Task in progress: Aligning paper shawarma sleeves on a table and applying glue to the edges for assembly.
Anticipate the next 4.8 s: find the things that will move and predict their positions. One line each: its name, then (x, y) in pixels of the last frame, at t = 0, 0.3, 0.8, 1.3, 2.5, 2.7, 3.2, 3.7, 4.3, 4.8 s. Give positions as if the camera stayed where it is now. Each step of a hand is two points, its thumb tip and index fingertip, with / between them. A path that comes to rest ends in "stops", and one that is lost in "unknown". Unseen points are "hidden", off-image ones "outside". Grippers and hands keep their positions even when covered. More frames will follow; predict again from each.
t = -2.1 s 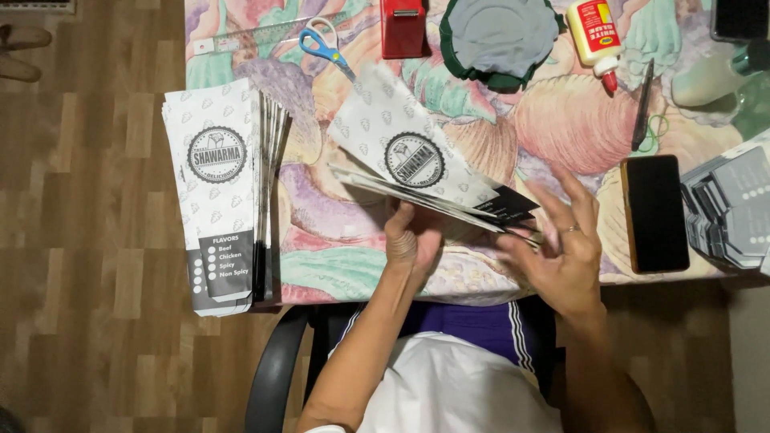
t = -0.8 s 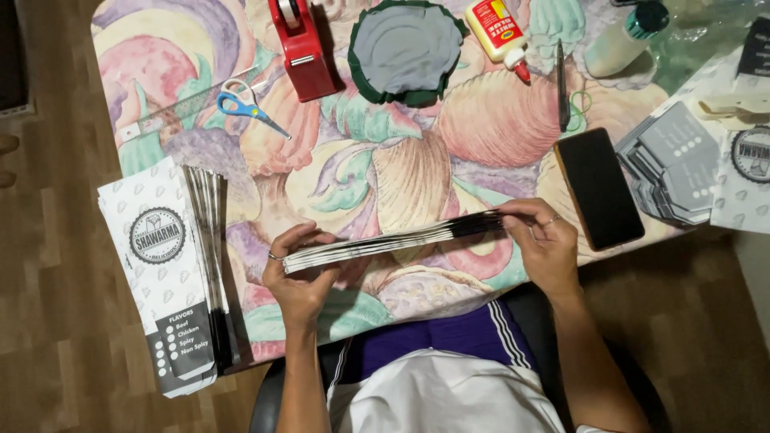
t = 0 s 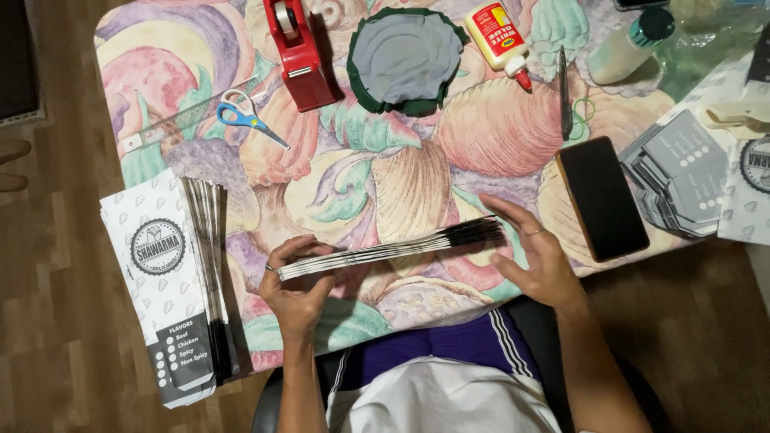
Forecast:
bundle of paper shawarma sleeves: (387, 250) (394, 255) (393, 261) (305, 424) (367, 406) outside (361, 423) (391, 196) (413, 36) outside
left hand: (341, 266)/(309, 238) (346, 270)/(315, 239) (338, 277)/(315, 249) outside/(477, 420) (391, 397)/(386, 410) (420, 383)/(426, 374) (408, 337)/(414, 333) (206, 310)/(155, 320) (211, 314)/(184, 302) (216, 317)/(188, 303)
right hand: (490, 253)/(494, 201) (478, 243)/(482, 211) (499, 243)/(508, 229) (498, 398)/(509, 390) (486, 349)/(467, 316) (445, 357)/(442, 340) (459, 377)/(430, 305) unknown

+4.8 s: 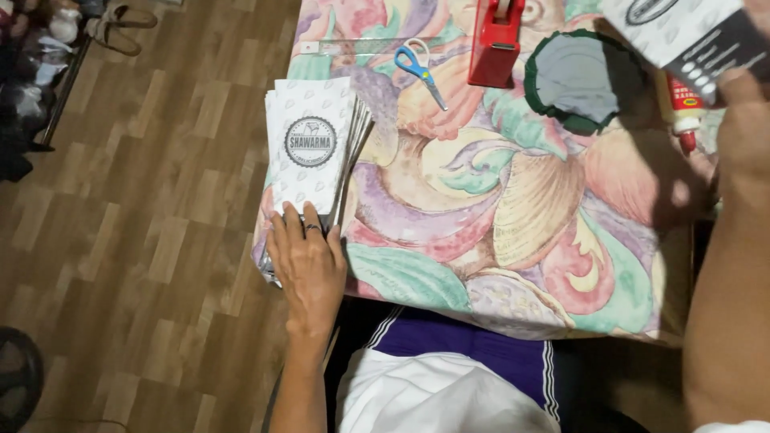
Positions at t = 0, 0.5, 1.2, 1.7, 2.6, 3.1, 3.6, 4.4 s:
bundle of paper shawarma sleeves: (680, 26) (578, 50) (438, 83) stops
paper shawarma sleeve: (309, 171) (309, 169) (418, 157) (492, 189) (548, 216) (548, 215) (555, 216) (645, 226)
paper shawarma sleeve: hidden hidden (383, 169) (450, 193) (469, 208) (469, 208) (469, 208) (547, 218)
paper shawarma sleeve: hidden hidden hidden (411, 184) (440, 190) stops
left hand: (326, 228)/(307, 205) (330, 226)/(313, 212) (403, 243)/(417, 211) (453, 247)/(443, 219) (529, 316)/(527, 307) (521, 304)/(523, 302) (502, 307)/(522, 290) (534, 318)/(536, 309)
right hand: (726, 71)/(733, 52) outside (461, 92)/(464, 66) (488, 267)/(486, 243) (535, 314)/(536, 311) (540, 305)/(546, 307) (531, 308)/(531, 292) (554, 318)/(557, 315)

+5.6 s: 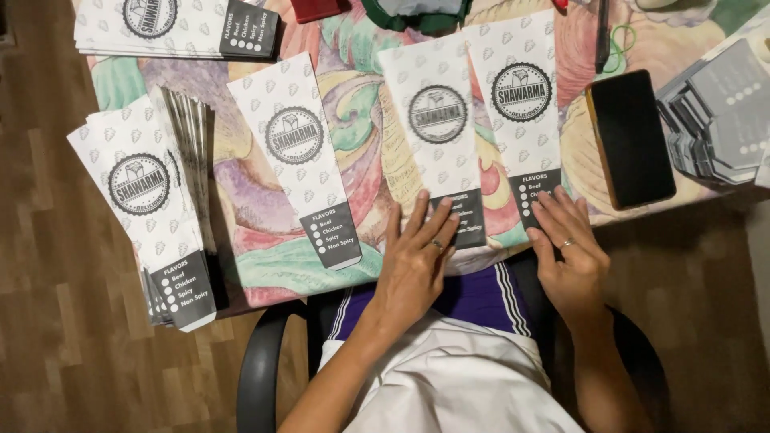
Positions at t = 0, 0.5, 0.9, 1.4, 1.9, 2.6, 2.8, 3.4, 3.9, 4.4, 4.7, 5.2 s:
paper shawarma sleeve: (526, 123) (533, 123) (527, 127) (521, 146) stops
paper shawarma sleeve: (444, 144) (480, 133) stops
paper shawarma sleeve: (304, 162) (304, 162) (340, 160) (397, 150) (399, 154) (404, 154) (402, 153) (416, 149) stops
paper shawarma sleeve: (150, 213) (150, 213) (150, 213) (150, 213) (150, 213) (150, 213) (150, 213) (184, 208) (281, 179) (344, 163) (362, 162) (366, 161)
paper shawarma sleeve: hidden hidden hidden hidden hidden hidden hidden hidden (226, 191) (257, 174) stops
left hand: (454, 247)/(459, 217) (480, 244)/(483, 208) (422, 243)/(380, 207) (421, 269)/(413, 247) (422, 265)/(420, 257) (411, 255)/(413, 245) (371, 263)/(378, 249) (240, 291)/(215, 272) (302, 276)/(281, 257) (337, 254)/(312, 226) (367, 244)/(332, 229) (375, 251)/(356, 211)
right hand: (528, 226)/(530, 207) (543, 221)/(541, 207) (517, 223)/(521, 209) (419, 265)/(418, 252) (425, 261)/(426, 256) (432, 247)/(430, 253) (431, 252)/(424, 256) (433, 253)/(424, 255) (433, 254)/(424, 256) (434, 252)/(416, 252) (435, 253)/(417, 253) (456, 258)/(412, 245)

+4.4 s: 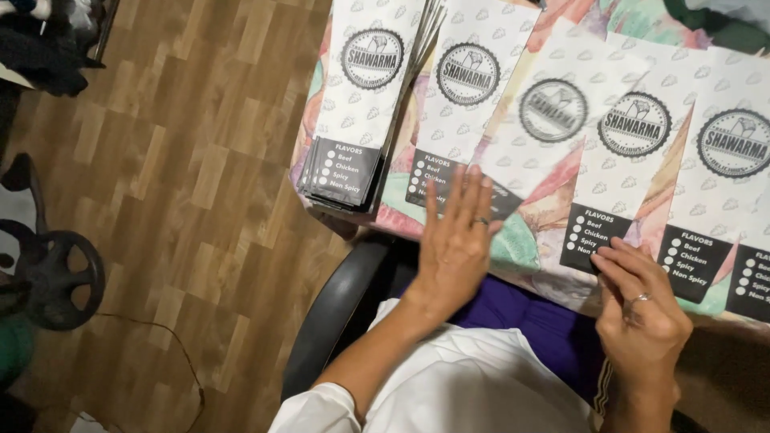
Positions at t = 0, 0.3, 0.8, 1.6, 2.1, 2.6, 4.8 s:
paper shawarma sleeve: (538, 136) (564, 143) (562, 144) (548, 160) (560, 143) (561, 136) (579, 131)
left hand: (492, 218)/(490, 179) (539, 224)/(517, 191) (536, 235)/(547, 186) (531, 246)/(536, 227) (513, 258)/(517, 248) (524, 249)/(526, 244) unknown
right hand: (611, 268)/(595, 258) (612, 270)/(595, 259) (629, 286)/(596, 249) (507, 274)/(527, 246) (504, 275)/(543, 214) (532, 254)/(537, 252) outside

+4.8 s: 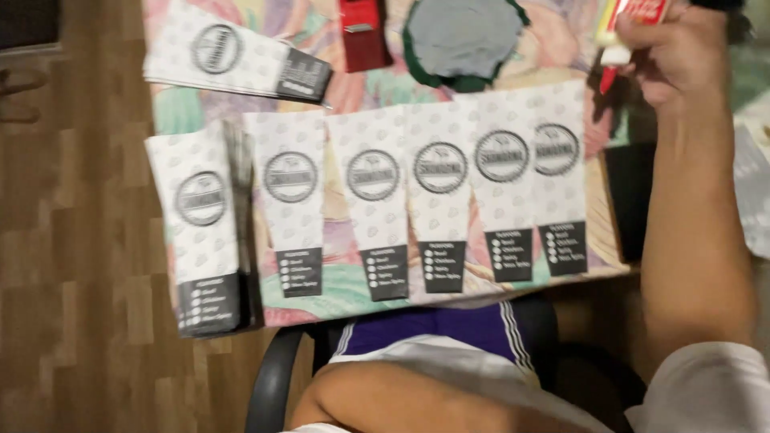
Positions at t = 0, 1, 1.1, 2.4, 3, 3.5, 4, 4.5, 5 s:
white glue bottle with red tip: (634, 17) (654, 281) (657, 285) (631, 289) (617, 290) (617, 289) (664, 295) (615, 284) (660, 286)
right hand: (611, 32)/(631, 23) (642, 285)/(674, 283) (643, 289)/(673, 286) (611, 293)/(646, 292) (601, 294)/(635, 294) (601, 295)/(631, 291) (654, 300)/(675, 319) (605, 287)/(635, 280) (650, 290)/(676, 297)

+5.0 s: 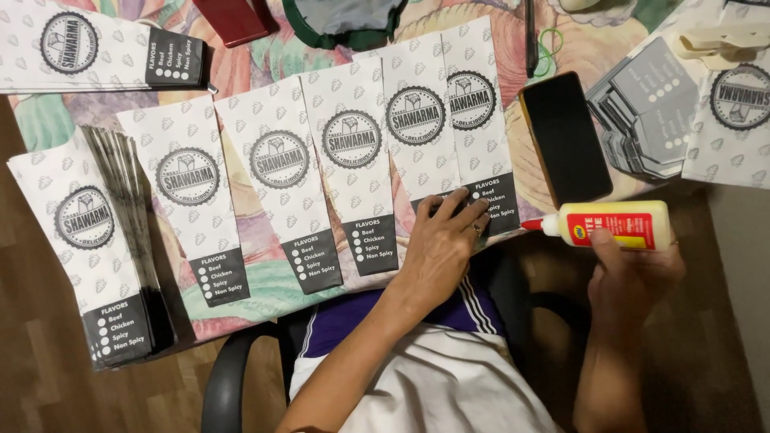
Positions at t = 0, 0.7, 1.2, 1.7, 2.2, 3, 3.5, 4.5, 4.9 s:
white glue bottle with red tip: (608, 225) (533, 242) (540, 241) (508, 248) (513, 246) (507, 247) (430, 262) (452, 261) (489, 255)
left hand: (475, 228)/(484, 217) (440, 258)/(440, 233) (450, 254)/(440, 235) (430, 248)/(441, 233) (431, 246)/(441, 241) (384, 266)/(385, 259) (376, 285)/(381, 252) (356, 283)/(380, 246) (365, 287)/(387, 246)
right hand: (598, 230)/(624, 233) (519, 250)/(549, 232) (526, 248)/(558, 234) (496, 255)/(524, 239) (493, 260)/(541, 236) (487, 256)/(531, 237) (416, 279)/(440, 253) (439, 270)/(467, 251) (479, 258)/(503, 251)

